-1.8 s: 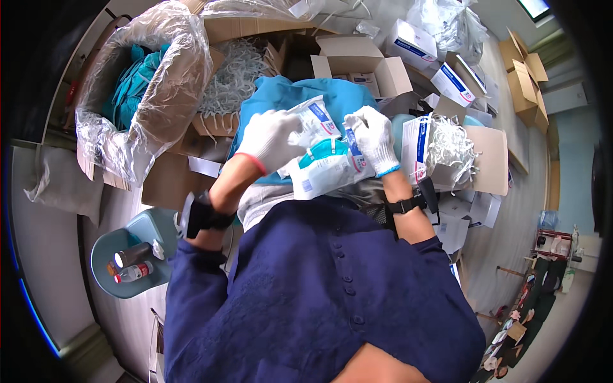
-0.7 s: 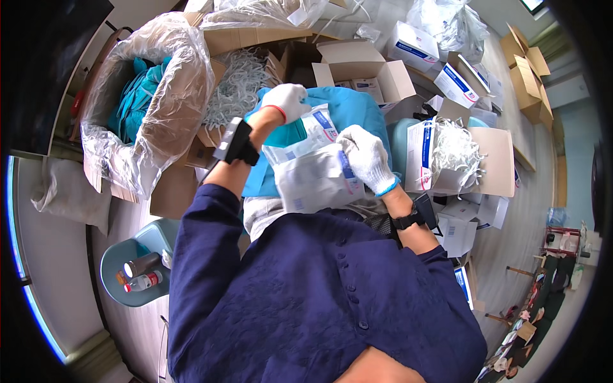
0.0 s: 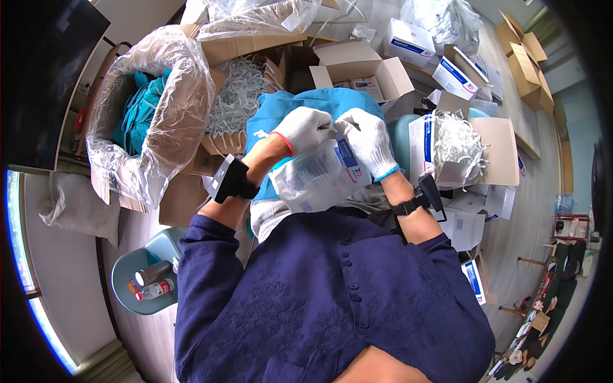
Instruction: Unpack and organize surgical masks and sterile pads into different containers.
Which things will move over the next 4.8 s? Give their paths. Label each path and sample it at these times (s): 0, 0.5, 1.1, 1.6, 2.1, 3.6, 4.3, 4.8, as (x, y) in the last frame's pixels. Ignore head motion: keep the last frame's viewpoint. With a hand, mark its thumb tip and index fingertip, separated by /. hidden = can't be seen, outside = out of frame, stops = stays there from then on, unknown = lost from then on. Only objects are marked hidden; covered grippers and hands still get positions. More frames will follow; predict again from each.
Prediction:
teal folded face mask: hidden hidden hidden hidden hidden (351, 145) (350, 133) (313, 169)
teal folded face mask: hidden hidden (332, 150) (328, 148) (231, 136) (305, 230) (305, 178) (326, 172)
teal folded face mask: (280, 163) (313, 218) (254, 219) (295, 185) (235, 156) (300, 235) (296, 183) (299, 177)
white and blue plastic mask wrapper: (321, 177) (337, 168) (353, 160) (348, 162) (344, 172) (359, 182) (375, 194) (443, 134)
white and blue plastic mask wrapper: (321, 153) (318, 163) (340, 169) (338, 171) (333, 177) (350, 187) (368, 179) (441, 128)
white and blue plastic mask wrapper: hidden (305, 141) (305, 141) (305, 141) (305, 141) (327, 176) (359, 164) (417, 79)
left hand: (327, 136)/(324, 132) (319, 185)/(315, 185) (283, 192)/(279, 191) (323, 153)/(319, 143) (216, 102)/(220, 101) (318, 198)/(309, 196) (322, 129)/(323, 119) (328, 143)/(320, 134)
right hand: (341, 121)/(341, 123) (334, 119)/(340, 123) (362, 110)/(360, 110) (348, 124)/(349, 121) (357, 128)/(357, 127) (371, 119)/(369, 114) (387, 118)/(383, 118) (428, 106)/(422, 104)

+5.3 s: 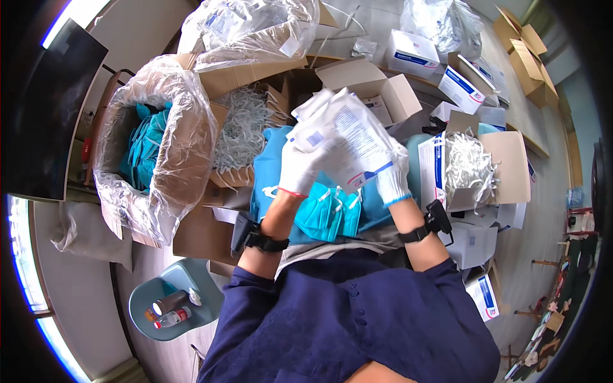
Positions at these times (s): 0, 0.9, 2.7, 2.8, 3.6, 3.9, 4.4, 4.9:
teal folded face mask: (319, 211) (319, 211) (381, 171) (381, 171) (379, 168) (376, 168) (394, 179) (375, 188)
white and blue plastic mask wrapper: (340, 134) (238, 28) hidden hidden hidden hidden hidden hidden
white and blue plastic mask wrapper: (330, 124) (238, 28) hidden hidden hidden hidden hidden hidden
white and blue plastic mask wrapper: (356, 139) (241, 19) hidden hidden hidden hidden hidden hidden
left hand: (336, 143)/(328, 128) (243, 48)/(248, 42) (349, 178)/(347, 162) (348, 177)/(347, 164) (346, 183)/(352, 180) (366, 208)/(362, 199) (328, 185)/(348, 208) (360, 210)/(356, 226)
right hand: (381, 138)/(372, 134) (366, 155)/(365, 154) (399, 141)/(399, 134) (400, 140)/(400, 133) (397, 135)/(397, 131) (394, 134)/(393, 132) (401, 150)/(403, 145) (355, 210)/(365, 209)

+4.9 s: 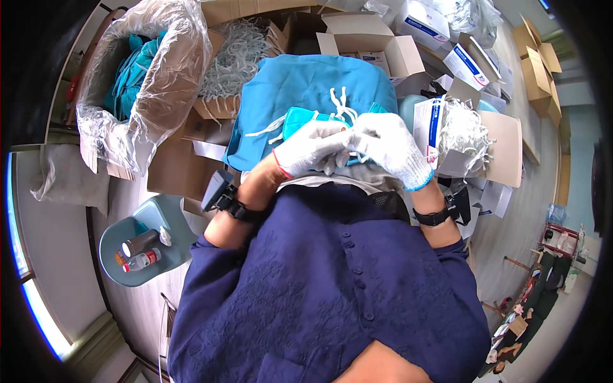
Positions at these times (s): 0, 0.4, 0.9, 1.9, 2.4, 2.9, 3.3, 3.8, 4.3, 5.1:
teal folded face mask: (374, 115) (375, 158) (354, 150) (379, 173) (380, 174) (381, 169) (379, 170) (388, 165) hidden hidden
teal folded face mask: (305, 123) (305, 123) (305, 123) (341, 120) (374, 126) (379, 117) (381, 122) (398, 127) (394, 99) (336, 153)
left hand: (354, 136)/(347, 155) (298, 160)/(285, 186) (320, 146)/(338, 158) (325, 102)/(327, 100) (345, 123)/(338, 116) (360, 146)/(351, 138) (340, 124)/(336, 119) (258, 85)/(266, 82) (311, 156)/(316, 149) (313, 135)/(315, 141)
right hand: (349, 136)/(358, 141) (427, 118)/(424, 126) (396, 134)/(397, 133) (382, 128)/(375, 116) (394, 103)/(394, 97) (400, 94)/(398, 94) (399, 101)/(398, 99) (413, 111)/(414, 105) (400, 82)/(400, 78) (327, 152)/(321, 140)

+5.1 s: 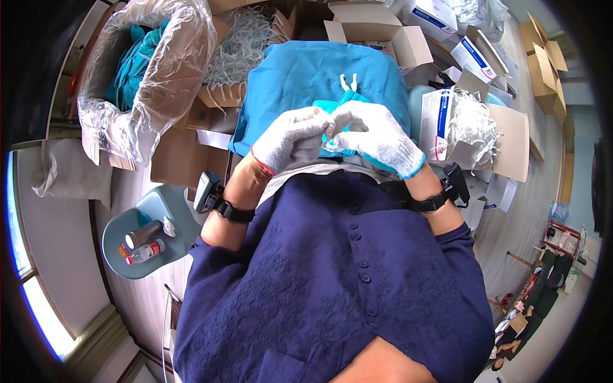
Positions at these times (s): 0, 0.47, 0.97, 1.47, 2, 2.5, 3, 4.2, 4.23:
teal folded face mask: hidden hidden hidden hidden hidden (411, 135) (411, 148) (403, 161) (403, 162)
teal folded face mask: (351, 140) (340, 142) (339, 145) (348, 148) (349, 145) (378, 107) (368, 145) hidden hidden
teal folded face mask: (340, 105) (340, 105) (340, 105) (340, 105) (340, 105) (340, 105) (340, 105) (384, 98) (384, 98)
left hand: (324, 121)/(327, 128) (322, 120)/(326, 125) (326, 125)/(326, 132) (337, 140)/(338, 148) (348, 136)/(346, 147) (310, 147)/(306, 164) (296, 102)/(302, 114) (355, 96)/(352, 88) (356, 98)/(354, 95)
right hand: (338, 139)/(333, 127) (337, 131)/(336, 126) (336, 136)/(332, 126) (345, 132)/(343, 133) (352, 127)/(353, 127) (403, 93)/(404, 91) (451, 88)/(429, 97) (401, 87)/(393, 85) (403, 86)/(393, 85)

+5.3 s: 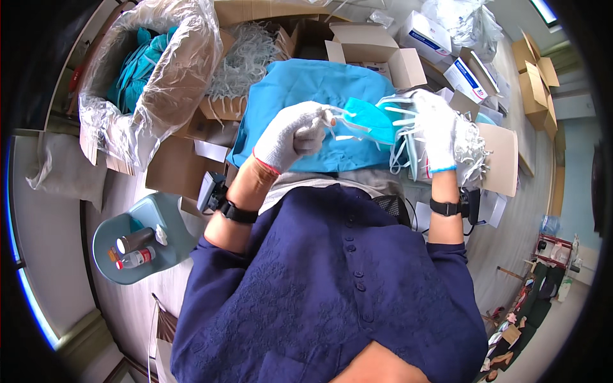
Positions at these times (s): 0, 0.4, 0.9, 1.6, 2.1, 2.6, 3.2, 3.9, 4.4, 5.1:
teal folded face mask: (412, 156) (374, 178) (362, 177) (391, 161) (372, 166) (363, 167) (368, 147) (368, 135) (335, 70) (374, 100)
teal folded face mask: (398, 153) (379, 160) (342, 172) (353, 153) (359, 142) (350, 124) (328, 128) (322, 148) (377, 163) (377, 163)
teal folded face mask: (370, 121) (319, 118) (313, 121) (357, 114) (340, 115) (339, 111) (328, 115) (313, 128) (354, 140) (354, 140)
left hand: (311, 109)/(325, 122) (333, 138)/(334, 152) (348, 142)/(343, 158) (340, 168)/(337, 182) (335, 136)/(343, 142) (307, 87)/(314, 90) (332, 87)/(327, 86) (346, 128)/(336, 125) (301, 79)/(303, 81) (321, 101)/(327, 97)
right hand: (413, 100)/(413, 94) (333, 142)/(321, 121) (355, 121)/(348, 119) (405, 95)/(402, 93) (394, 86)/(386, 85) (367, 119)/(362, 122) (301, 170)/(300, 167) (311, 183)/(305, 174) (340, 133)/(350, 114) (360, 114)/(354, 124)

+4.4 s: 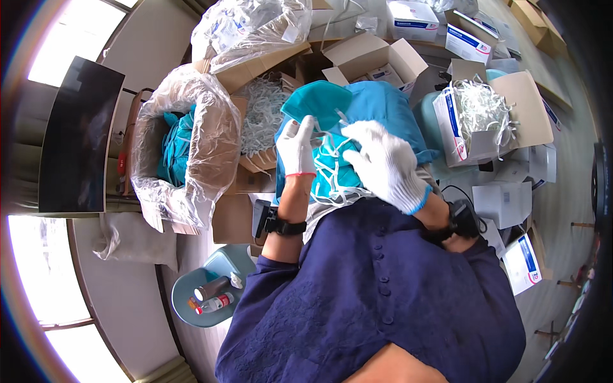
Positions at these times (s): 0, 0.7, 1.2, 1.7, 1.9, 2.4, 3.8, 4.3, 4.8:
teal folded face mask: (317, 103) (350, 116) (332, 116) (327, 132) (321, 137) (340, 128) (316, 140) (260, 139) (277, 190)
left hand: (306, 117)/(310, 117) (330, 129)/(333, 124) (317, 126)/(326, 123) (338, 143)/(339, 144) (328, 149)/(330, 150) (309, 143)/(323, 156) (306, 139)/(308, 144) (249, 139)/(254, 139) (270, 156)/(280, 156)
right hand: (348, 153)/(349, 134) (358, 130)/(356, 140) (349, 142)/(358, 129) (356, 140)/(365, 136) (365, 127)/(370, 127) (363, 125)/(362, 118) (336, 154)/(333, 147) (363, 139)/(362, 142) (322, 160)/(330, 155)

